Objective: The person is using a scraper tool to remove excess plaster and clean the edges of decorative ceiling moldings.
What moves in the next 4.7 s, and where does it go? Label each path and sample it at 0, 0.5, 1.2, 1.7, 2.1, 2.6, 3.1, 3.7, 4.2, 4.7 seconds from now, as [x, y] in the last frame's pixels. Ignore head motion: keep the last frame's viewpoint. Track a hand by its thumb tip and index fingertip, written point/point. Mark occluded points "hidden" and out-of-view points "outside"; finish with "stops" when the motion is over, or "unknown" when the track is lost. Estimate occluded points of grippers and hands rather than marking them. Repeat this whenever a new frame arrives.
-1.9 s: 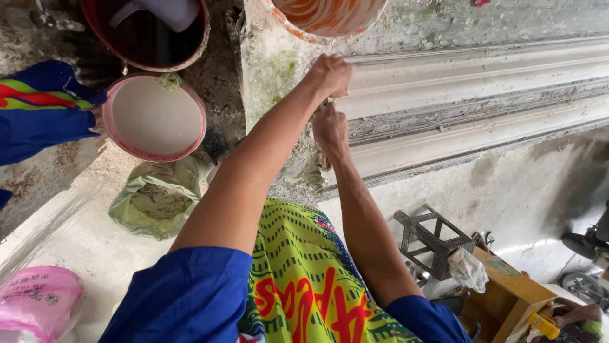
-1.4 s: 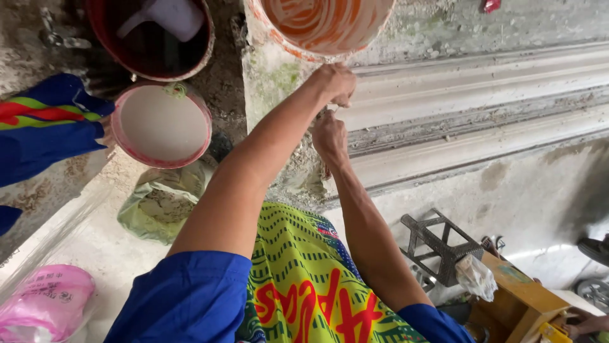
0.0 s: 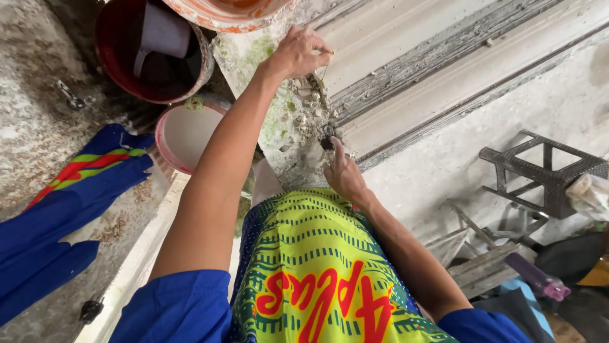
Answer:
metal scraper: [330, 145] [316, 104] [324, 129] [328, 144] [296, 100] [300, 131] [326, 190] [347, 192] [355, 172] [348, 163]
left hand: [329, 61]/[328, 56] [317, 56]/[320, 52] [293, 39]/[300, 25] [281, 42]/[285, 22] [288, 62]/[294, 46] [296, 108]/[306, 93] [308, 116]/[313, 98] [327, 163]/[325, 155] [333, 160]/[331, 155] [333, 159]/[337, 156]
right hand: [328, 163]/[334, 138] [314, 118]/[311, 99] [328, 144]/[322, 123] [330, 161]/[326, 144] [296, 110]/[287, 89] [298, 146]/[292, 128] [328, 207]/[323, 190] [345, 204]/[349, 197] [356, 185]/[355, 179] [347, 181]/[347, 172]

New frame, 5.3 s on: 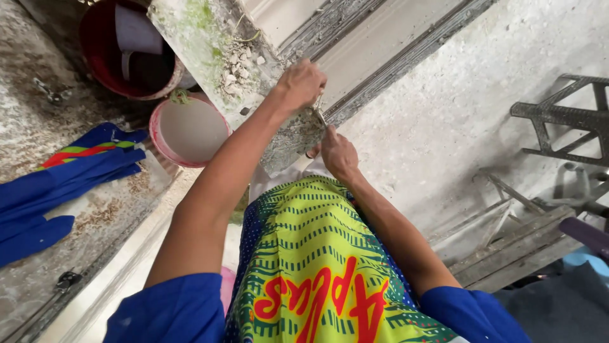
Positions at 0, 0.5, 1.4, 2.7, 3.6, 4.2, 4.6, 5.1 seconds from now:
metal scraper: [321, 118] [309, 106] hidden [310, 125] [298, 128] [280, 99] hidden hidden
left hand: [313, 82]/[314, 85] [327, 82]/[327, 83] [344, 87]/[346, 75] [325, 86]/[311, 78] [293, 69]/[281, 80] [284, 74]/[284, 78] [275, 106]/[275, 103] [235, 100]/[243, 92]
right hand: [322, 135]/[325, 136] [307, 113]/[309, 114] [304, 118]/[311, 114] [309, 137]/[304, 125] [300, 140]/[295, 122] [276, 107]/[269, 94] [276, 138]/[276, 141] [241, 125]/[243, 126]

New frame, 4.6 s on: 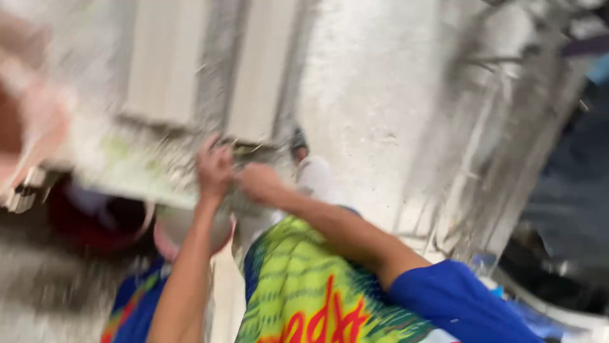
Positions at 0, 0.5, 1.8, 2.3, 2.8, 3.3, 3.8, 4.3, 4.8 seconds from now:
metal scraper: hidden hidden [229, 145] [244, 153] [261, 170] [256, 173] [292, 190] [313, 174] [266, 177]
left hand: [229, 152]/[228, 148] [188, 163]/[191, 152] [176, 173]/[164, 175] unknown
right hand: [244, 180]/[244, 182] [204, 183]/[206, 182] [234, 159]/[239, 160] [263, 152]/[254, 146] [280, 175]/[265, 161] [267, 186]/[259, 177] [296, 199]/[292, 193] [318, 175]/[317, 174] [277, 194]/[279, 187]

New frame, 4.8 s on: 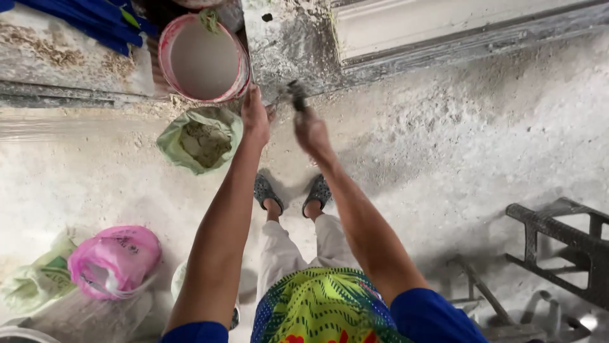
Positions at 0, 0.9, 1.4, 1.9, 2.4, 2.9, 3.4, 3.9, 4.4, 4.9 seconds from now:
metal scraper: [298, 97] [263, 113] [308, 143] [324, 100] [355, 97] [400, 7] [327, 73] [338, 27] [339, 14] [319, 14]
left hand: [254, 90]/[250, 90] [236, 111]/[247, 108] [184, 158]/[189, 170] [272, 5]/outside [314, 36]/[325, 16] [304, 28]/[308, 12] [326, 23]/[349, 8] [357, 26]/[337, 4] [356, 29]/[335, 11] outside
right hand: [290, 119]/[297, 121] [263, 134]/[274, 133] [310, 157]/[311, 148] [331, 126]/[330, 102] [368, 119]/[360, 101] [421, 25]/[409, 10] [335, 81]/[325, 70] [333, 37]/[337, 32] [327, 28]/[327, 17] [323, 48]/[320, 24]

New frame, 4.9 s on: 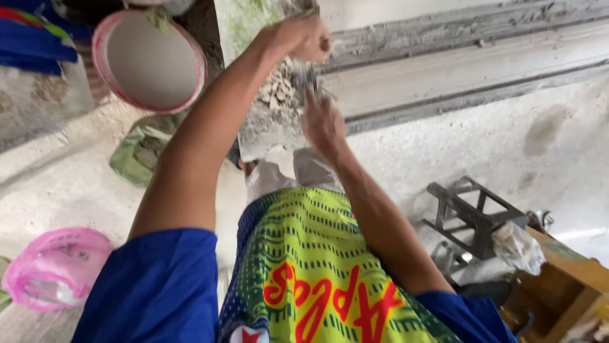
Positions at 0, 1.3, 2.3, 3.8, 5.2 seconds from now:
metal scraper: [307, 80] [323, 155] [315, 155] [290, 108] [310, 68]
left hand: [317, 63]/[322, 56] [289, 88]/[293, 82] [289, 135]/[297, 86] [203, 144]/[183, 134] [249, 116]/[245, 94]
right hand: [310, 113]/[309, 91] [317, 177]/[321, 153] [324, 176]/[320, 160] [319, 109]/[300, 103] [329, 71]/[313, 75]

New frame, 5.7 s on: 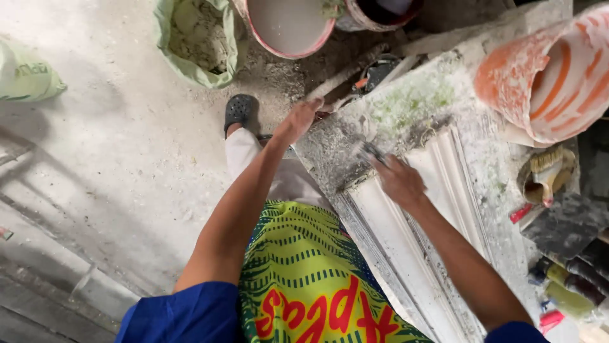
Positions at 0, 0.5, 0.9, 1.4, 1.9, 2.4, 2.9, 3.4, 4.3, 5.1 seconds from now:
metal scraper: [371, 153] [339, 139] [331, 166] [312, 127] [331, 124] [284, 161] [343, 220] [310, 257] [349, 253] [421, 188]
left hand: [312, 100]/[316, 92] [316, 93]/[318, 103] [307, 101]/[314, 109] [281, 95]/[285, 107] [301, 102]/[314, 109] [288, 107]/[298, 116] [165, 58]/[152, 34] [354, 140]/[337, 138] [367, 192]/[359, 184] [387, 151]/[386, 140]
right hand: [378, 166]/[367, 152] [347, 157]/[335, 144] [332, 176]/[333, 180] [322, 135]/[321, 149] [337, 149]/[330, 126] [295, 173]/[291, 167] [326, 231]/[336, 218] [307, 258]/[312, 255] [348, 258]/[345, 246] [424, 194]/[419, 180]

